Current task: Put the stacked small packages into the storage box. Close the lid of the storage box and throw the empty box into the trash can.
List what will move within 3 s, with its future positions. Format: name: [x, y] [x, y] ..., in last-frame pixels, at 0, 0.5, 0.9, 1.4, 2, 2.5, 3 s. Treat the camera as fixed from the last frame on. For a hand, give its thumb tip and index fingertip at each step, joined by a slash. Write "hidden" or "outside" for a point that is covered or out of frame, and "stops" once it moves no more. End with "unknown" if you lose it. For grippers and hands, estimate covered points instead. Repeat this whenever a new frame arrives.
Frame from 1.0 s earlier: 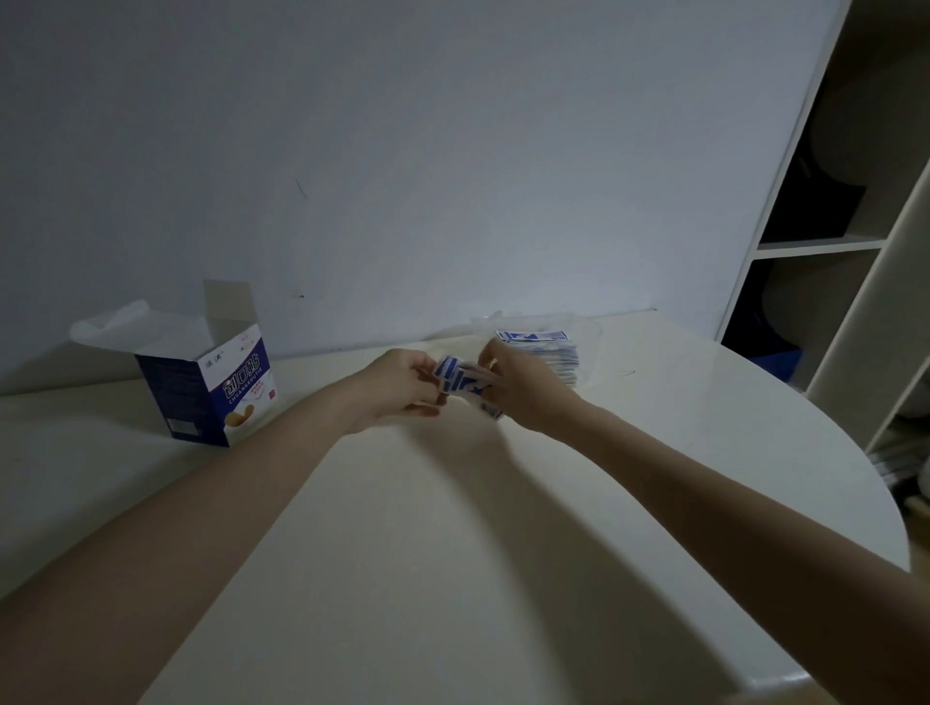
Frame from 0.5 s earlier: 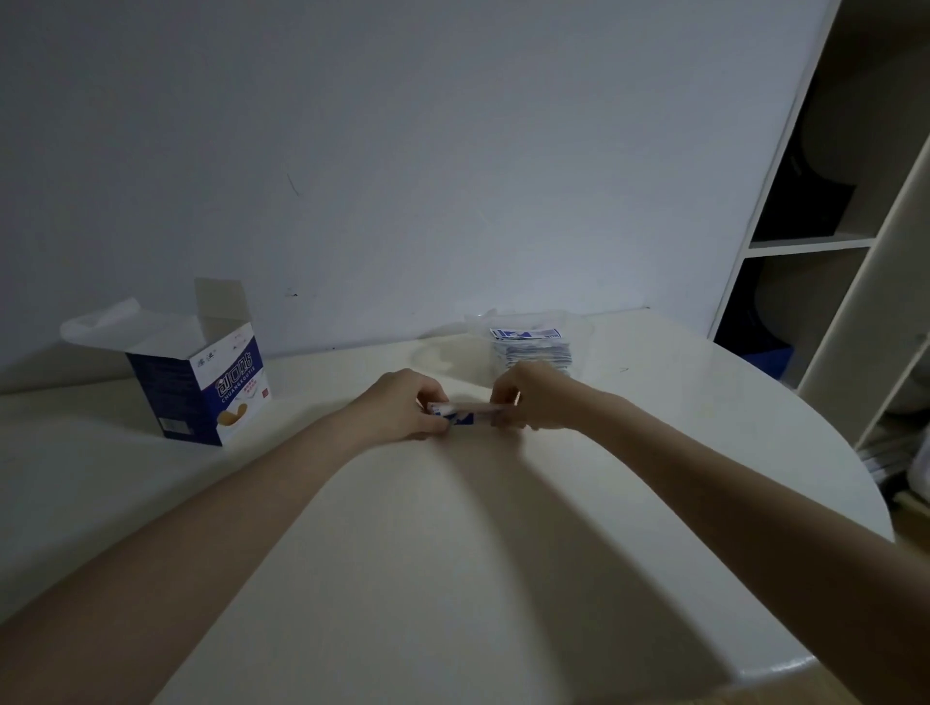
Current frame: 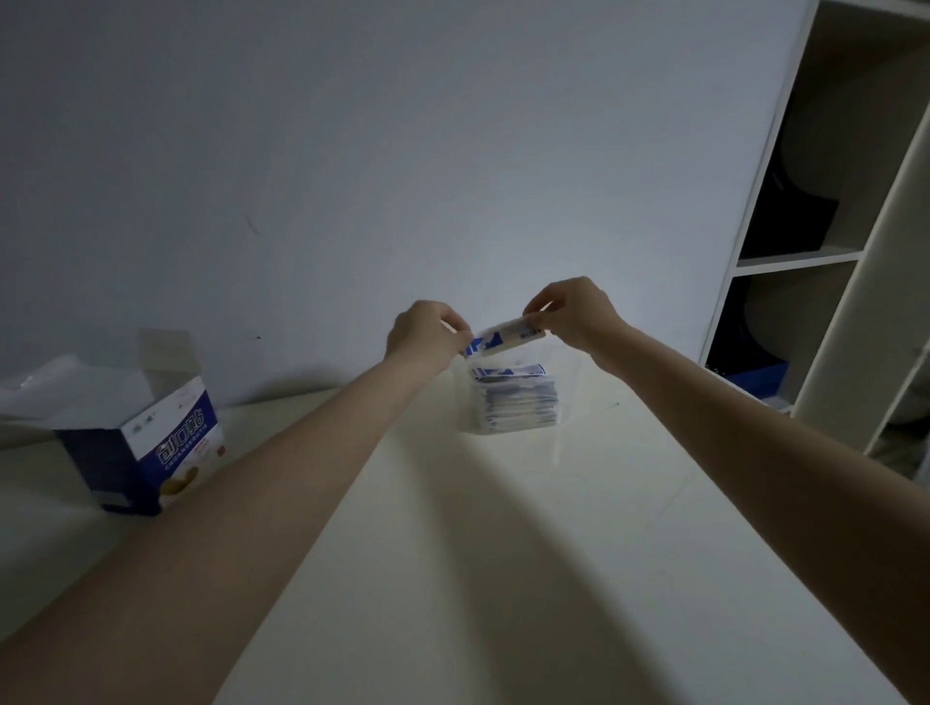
small bunch of blue-and-white bandage packets: [503, 337] [511, 369] [510, 370] [510, 370] hidden hidden hidden
clear plastic lid with pink handle: [502, 355] [509, 352] [514, 350] [508, 312] [472, 332] [439, 315] [417, 319]
clear plastic storage box: [516, 392] [516, 392] [516, 392] [516, 392] [484, 374] [445, 353] [430, 349]
blue-and-white cardboard bandage box: [142, 448] [142, 448] [142, 448] [142, 448] [142, 448] [142, 448] [309, 424]
left hand: [466, 335]/[469, 336] [481, 360]/[480, 364] [454, 324]/[430, 343] [429, 265]/[461, 288] [460, 323]/[455, 344] [414, 335]/[421, 310] [300, 384]/[289, 385]
right hand: [531, 311]/[522, 313] [543, 363]/[540, 361] [566, 332]/[570, 345] [570, 250]/[538, 280] [491, 357]/[472, 319] [469, 333]/[445, 310] [319, 418]/[289, 346]

